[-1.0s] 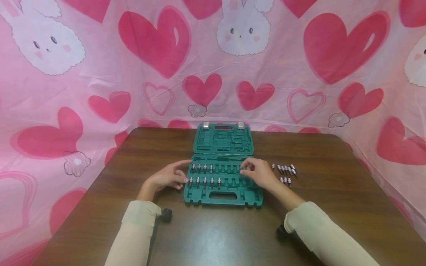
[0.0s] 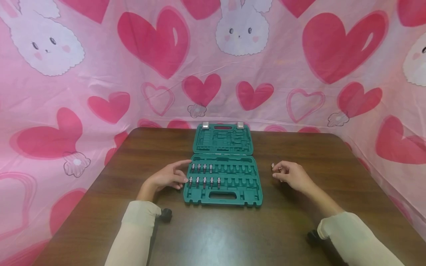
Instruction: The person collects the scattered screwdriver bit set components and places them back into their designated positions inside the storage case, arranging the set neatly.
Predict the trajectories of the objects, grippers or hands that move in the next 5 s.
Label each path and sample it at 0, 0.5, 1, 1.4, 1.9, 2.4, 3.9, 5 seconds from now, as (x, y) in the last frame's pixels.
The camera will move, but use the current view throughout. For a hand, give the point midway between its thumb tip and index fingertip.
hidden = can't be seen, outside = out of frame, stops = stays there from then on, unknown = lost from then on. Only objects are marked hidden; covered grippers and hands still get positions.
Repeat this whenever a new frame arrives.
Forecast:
silver and black screwdriver bit socket: (289, 181) (289, 181) (289, 181) (289, 181) (290, 181) (289, 180) (255, 167) (232, 168)
right hand: (275, 175) (282, 178) (288, 180) (289, 182) (290, 183) (290, 181) (255, 168) (231, 168)

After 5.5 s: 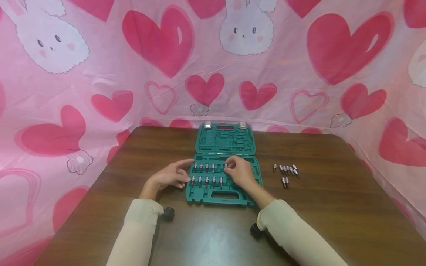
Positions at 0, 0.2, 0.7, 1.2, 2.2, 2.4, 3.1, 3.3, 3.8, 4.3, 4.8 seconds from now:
right hand: (225, 167) (221, 167) (219, 166) (217, 165) (223, 162) (226, 163) (240, 167) (244, 169) (256, 175) (271, 174) (285, 178)

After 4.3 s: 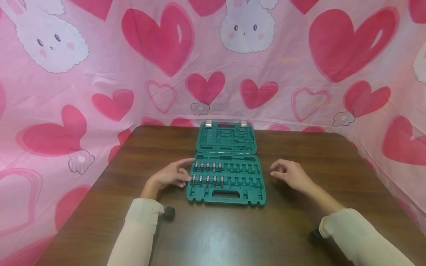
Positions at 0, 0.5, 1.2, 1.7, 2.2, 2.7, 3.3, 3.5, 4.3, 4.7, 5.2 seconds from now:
silver and black screwdriver bit socket: hidden hidden (288, 181) (290, 181) (287, 178) (278, 174) (262, 172) (255, 172) (237, 174) (231, 175) (229, 179)
right hand: (272, 173) (286, 178) (290, 182) (292, 183) (289, 180) (279, 176) (262, 173) (256, 174) (237, 175) (231, 176) (229, 180)

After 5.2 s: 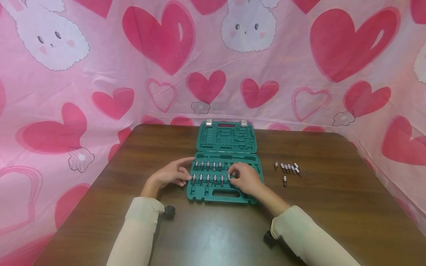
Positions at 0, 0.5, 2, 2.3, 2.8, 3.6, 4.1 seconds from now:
right hand: (229, 179) (228, 178) (239, 171) (247, 170) (263, 173) (280, 178) (284, 180)

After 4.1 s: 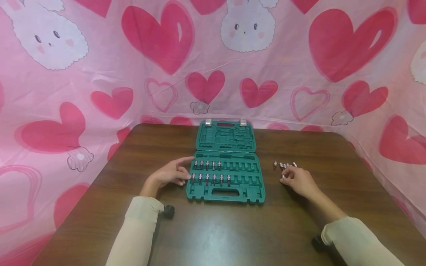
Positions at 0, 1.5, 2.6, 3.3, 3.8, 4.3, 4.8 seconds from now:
silver and black screwdriver bit socket: (284, 177) (266, 165) (241, 165) (228, 163) (225, 165) stops
right hand: (283, 179) (266, 166) (240, 165) (227, 165) stops

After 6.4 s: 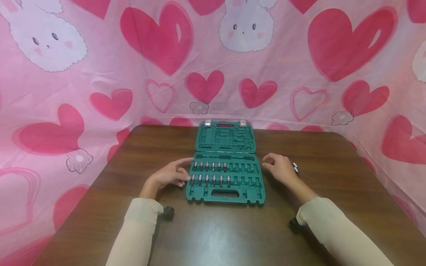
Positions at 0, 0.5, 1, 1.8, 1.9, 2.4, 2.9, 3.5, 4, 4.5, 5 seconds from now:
silver and black screwdriver bit socket: (274, 164) (274, 164) (273, 164) (269, 165) (268, 165) (268, 163) (265, 160) (257, 158) (244, 160) (237, 162) (233, 164)
right hand: (264, 163) (274, 164) (275, 166) (272, 167) (271, 168) (270, 166) (266, 159) (256, 158) (243, 161) (236, 163) (232, 164)

